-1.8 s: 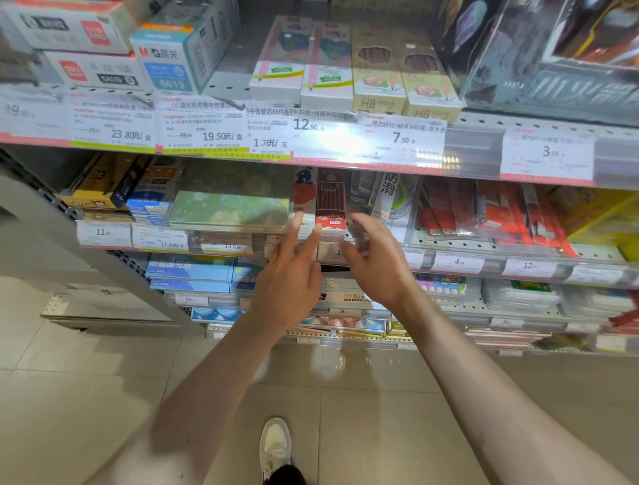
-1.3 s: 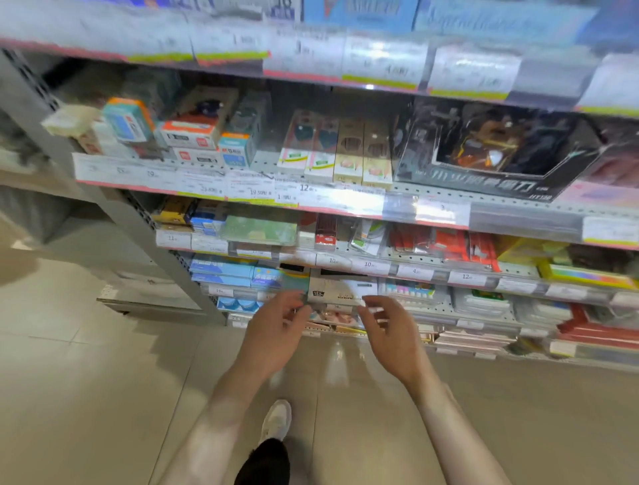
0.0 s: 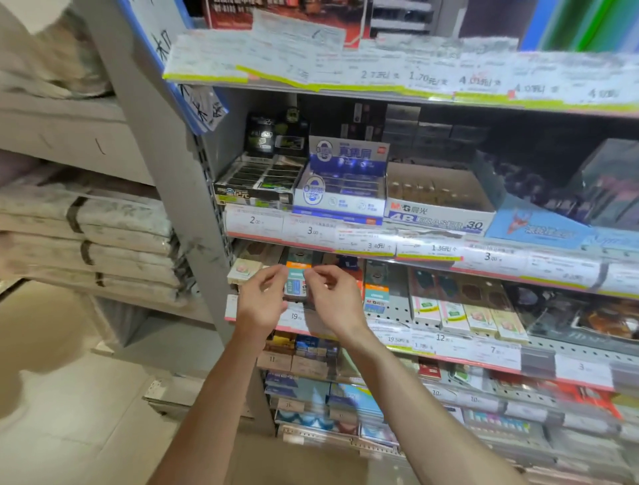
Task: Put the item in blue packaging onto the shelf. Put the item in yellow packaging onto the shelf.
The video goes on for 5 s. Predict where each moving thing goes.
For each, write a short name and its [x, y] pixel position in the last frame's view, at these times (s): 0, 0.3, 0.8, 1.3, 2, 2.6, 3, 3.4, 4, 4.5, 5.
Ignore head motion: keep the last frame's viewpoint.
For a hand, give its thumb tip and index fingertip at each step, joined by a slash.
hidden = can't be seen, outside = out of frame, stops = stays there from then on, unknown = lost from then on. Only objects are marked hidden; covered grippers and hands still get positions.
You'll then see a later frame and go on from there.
blue box with orange stripe: [297, 277] [300, 275] [396, 293] [407, 298] [400, 296] stops
pale yellow pencil box: [248, 265] [248, 265] [248, 265] [248, 265] [248, 265] [248, 265] [248, 265] [248, 265] [249, 267] [294, 278] [442, 309]
left hand: [285, 270]/[286, 269] [286, 271]/[287, 267] [381, 289]/[381, 281] [385, 302]/[384, 295] [365, 312]/[376, 291] [362, 314]/[362, 292] [321, 331]/[321, 317] [228, 290]/[233, 290] [233, 274]/[231, 274] [278, 290]/[280, 271] [434, 325]/[427, 304]
right hand: [307, 267]/[309, 270] [310, 271]/[313, 267] [407, 294]/[405, 291] [421, 297]/[419, 296] [406, 308]/[407, 290] [420, 320]/[424, 298] [400, 341]/[399, 329] [309, 292]/[310, 285] [249, 272]/[262, 269] [298, 295]/[299, 279] [457, 334]/[456, 316]

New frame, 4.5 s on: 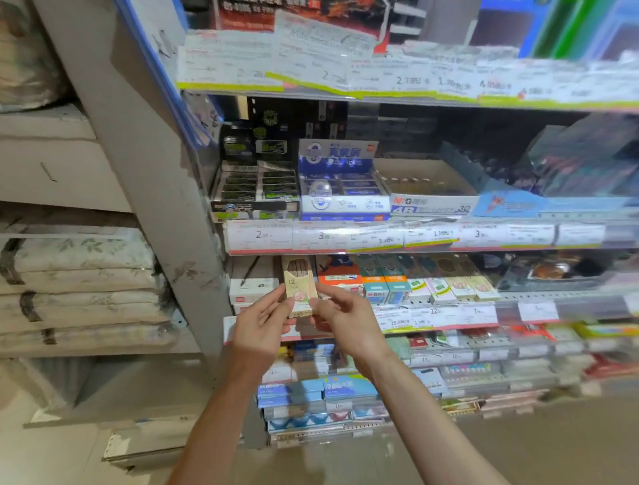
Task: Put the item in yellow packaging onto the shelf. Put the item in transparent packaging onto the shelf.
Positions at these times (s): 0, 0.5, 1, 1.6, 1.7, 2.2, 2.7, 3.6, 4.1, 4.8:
pale yellow pencil box: [300, 286] [436, 286] [477, 279] [487, 282] [487, 282] [484, 279] [485, 279] stops
left hand: [290, 301]/[284, 282] [437, 302]/[424, 284] [478, 294]/[465, 279] [495, 299]/[475, 272] [492, 296]/[474, 270] [481, 293]/[471, 269] [486, 292]/[473, 270] [558, 336]/[557, 328] outside outside
right hand: [313, 302]/[308, 285] [456, 305]/[449, 290] [502, 294]/[490, 281] [511, 294]/[505, 287] [509, 297]/[502, 285] [508, 291]/[500, 279] [506, 294]/[499, 281] [612, 356]/[600, 342] outside outside

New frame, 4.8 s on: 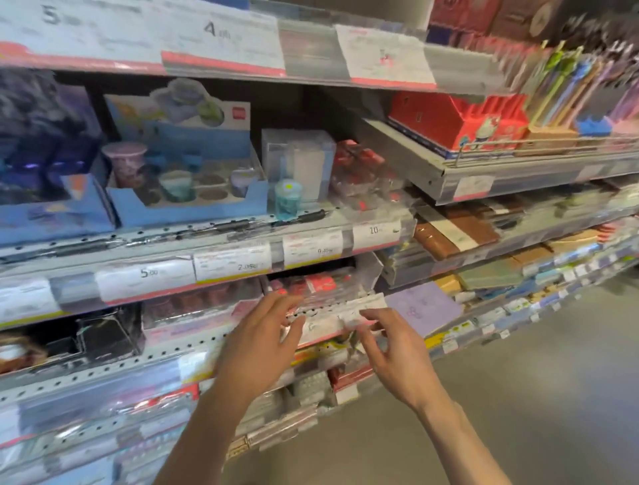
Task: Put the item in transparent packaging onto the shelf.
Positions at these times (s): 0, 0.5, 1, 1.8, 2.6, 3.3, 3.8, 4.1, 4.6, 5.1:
clear plastic pack with red label: [321, 285] [322, 284] [325, 285] [368, 276] [412, 147] [380, 150] [383, 155] stops
left hand: [304, 317]/[304, 301] [306, 299]/[296, 273] [313, 299]/[302, 278] [334, 294]/[327, 258] [337, 195]/[328, 157] [321, 195]/[317, 148] [322, 230]/[309, 194] [289, 322]/[274, 296] [292, 330]/[281, 310] [284, 320]/[277, 307]
right hand: [360, 328]/[359, 314] [355, 292]/[347, 267] [359, 289]/[346, 270] [429, 301]/[401, 263] [444, 189]/[443, 155] [391, 188]/[384, 170] [409, 219]/[409, 189] [404, 300]/[400, 278] [368, 303]/[361, 283] [356, 304]/[352, 280]

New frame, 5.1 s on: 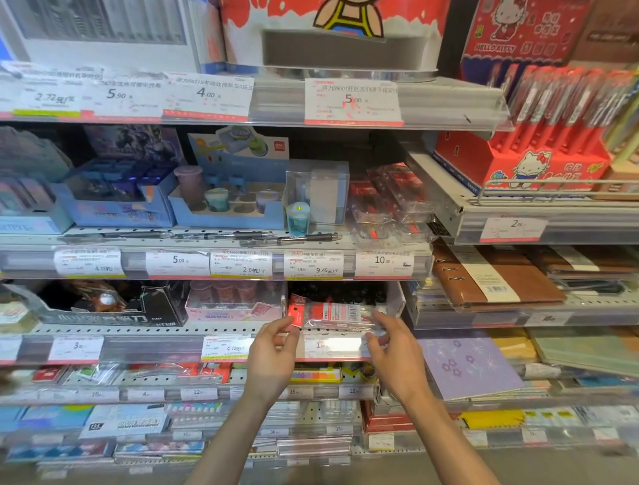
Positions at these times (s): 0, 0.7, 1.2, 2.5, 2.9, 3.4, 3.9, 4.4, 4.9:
clear plastic pack with red label and barcode: [333, 315] [336, 319] [322, 328] [370, 188] [367, 187] [369, 198] stops
left hand: [293, 329]/[292, 316] [308, 315]/[302, 317] [286, 318]/[279, 322] [309, 207]/[320, 168] [304, 208]/[319, 170] [300, 212]/[303, 178] [208, 323]/[209, 298] [199, 350]/[202, 335] [163, 338]/[172, 320]
right hand: [368, 334]/[372, 309] [372, 338]/[368, 318] [372, 345]/[369, 318] [364, 220]/[382, 206] [365, 205]/[373, 190] [362, 212]/[376, 191] [297, 341]/[309, 318] [294, 348]/[300, 337] [279, 345]/[287, 335]

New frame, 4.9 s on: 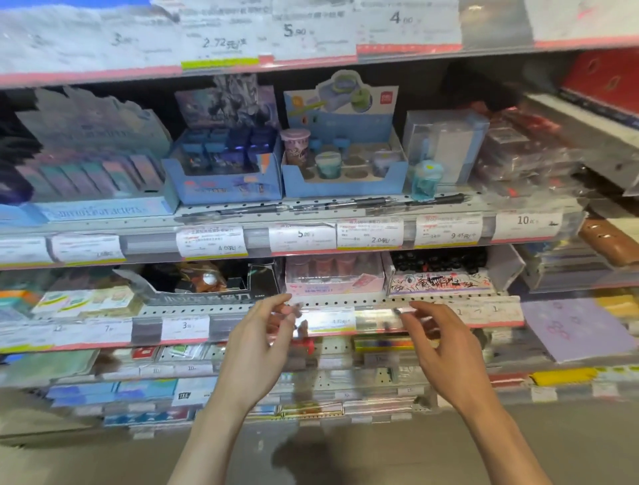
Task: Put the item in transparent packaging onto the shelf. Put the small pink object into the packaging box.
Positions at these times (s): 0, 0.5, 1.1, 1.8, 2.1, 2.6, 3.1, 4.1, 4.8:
small pink cup-shaped object: [296, 146] [296, 146] [296, 146] [301, 139] [318, 161] [362, 292] [369, 273] [377, 272] [368, 282]
left hand: [292, 316]/[294, 297] [231, 254]/[237, 233] [283, 242]/[273, 213] stops
right hand: [408, 317]/[409, 306] [361, 261]/[366, 244] [336, 191]/[341, 174] [295, 133]/[290, 131] [315, 158]/[310, 140] [363, 305]/[360, 288] [370, 266]/[374, 266] [379, 267]/[374, 271] [360, 290]/[364, 267]

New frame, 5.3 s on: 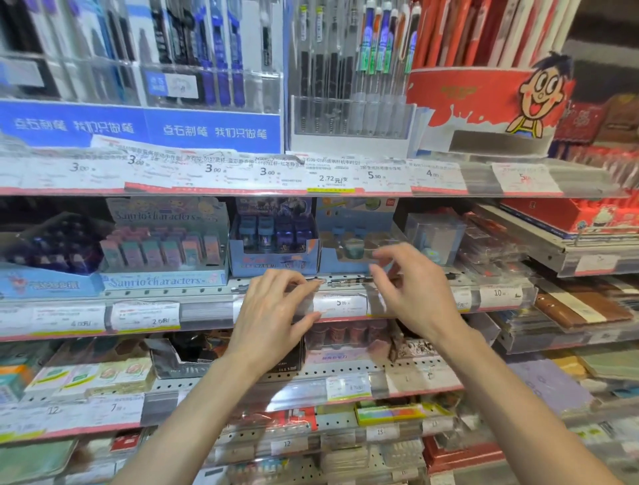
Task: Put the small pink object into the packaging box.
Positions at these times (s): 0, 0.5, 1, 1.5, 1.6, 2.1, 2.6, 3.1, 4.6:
small blue rectangular item: [338, 234] [345, 225] [339, 216] [248, 231] [246, 231] [248, 240] [248, 226] stops
small blue rectangular item: [359, 234] hidden hidden hidden hidden hidden hidden [368, 227] [270, 234]
left hand: [317, 316]/[314, 282] [318, 317]/[315, 283] [303, 316]/[298, 281] [299, 315]/[291, 281] [298, 315]/[290, 281] [297, 314]/[290, 281] [298, 314]/[290, 284] [300, 312]/[290, 284] [264, 314]/[250, 286]
right hand: [374, 267]/[375, 259] [341, 228]/[334, 219] [324, 213]/[324, 213] [247, 229]/[246, 228] [245, 230]/[245, 229] [244, 241]/[243, 242] [302, 221]/[293, 218] [365, 227]/[356, 224] [268, 239]/[263, 236]

